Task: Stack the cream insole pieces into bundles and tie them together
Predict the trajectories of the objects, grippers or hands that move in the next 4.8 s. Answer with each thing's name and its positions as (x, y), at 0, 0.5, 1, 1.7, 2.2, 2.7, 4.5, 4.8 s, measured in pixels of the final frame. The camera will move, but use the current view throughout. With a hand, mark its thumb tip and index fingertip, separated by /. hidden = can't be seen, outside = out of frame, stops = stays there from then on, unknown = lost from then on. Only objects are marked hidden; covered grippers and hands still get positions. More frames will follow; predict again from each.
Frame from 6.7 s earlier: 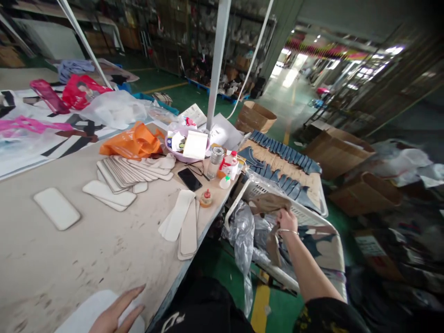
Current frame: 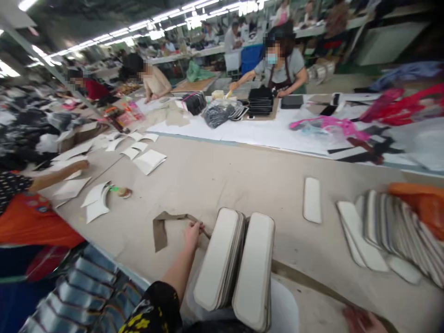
brown fabric strip: (284, 270) (282, 266) (234, 226) (231, 234) (228, 235) (225, 234) (243, 251) (244, 253)
left hand: (202, 221)/(200, 226) (208, 227)/(218, 213) (249, 247)/(255, 241) (230, 248)/(229, 257) (228, 245)/(223, 252) unknown

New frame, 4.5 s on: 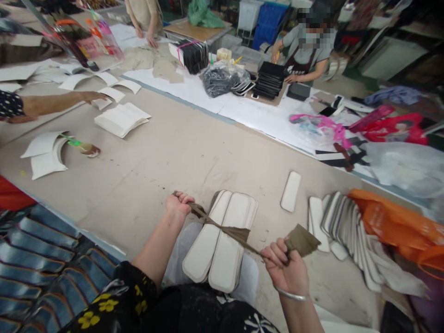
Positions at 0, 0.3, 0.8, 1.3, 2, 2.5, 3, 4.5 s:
brown fabric strip: (229, 231) (229, 233) (247, 250) (230, 231) (208, 220) (203, 216) (245, 264) (228, 242)
left hand: (182, 192)/(178, 197) (180, 192)/(177, 197) (234, 219)/(247, 216) (233, 224)/(227, 234) (182, 195)/(185, 189) unknown
right hand: (285, 241)/(289, 254) (282, 245)/(286, 259) (291, 225)/(289, 253) (250, 239)/(252, 218) (227, 230)/(227, 241) (226, 229)/(225, 237) (233, 233)/(229, 246) (233, 233)/(229, 233)

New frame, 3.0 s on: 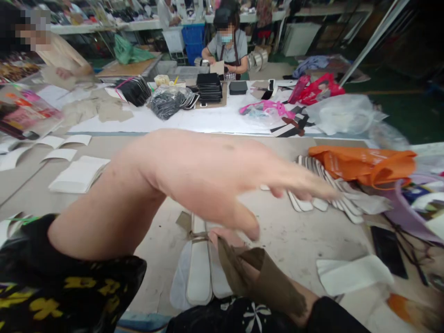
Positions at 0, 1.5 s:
brown fabric strip: (232, 259) (212, 246)
left hand: (272, 221)/(305, 199) (205, 235)/(211, 229)
right hand: (213, 236)/(215, 250) (213, 236)/(210, 238)

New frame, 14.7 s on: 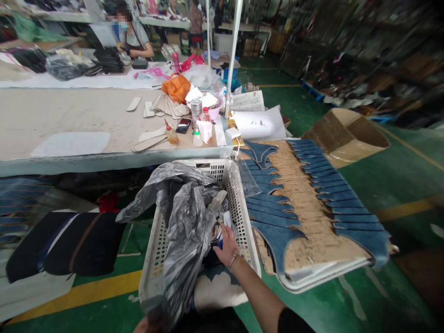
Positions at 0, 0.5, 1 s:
grey plastic bag: hidden (180, 225) (186, 195)
right hand: (216, 248)/(221, 225) (205, 242)/(207, 239) (225, 179)/(226, 182)

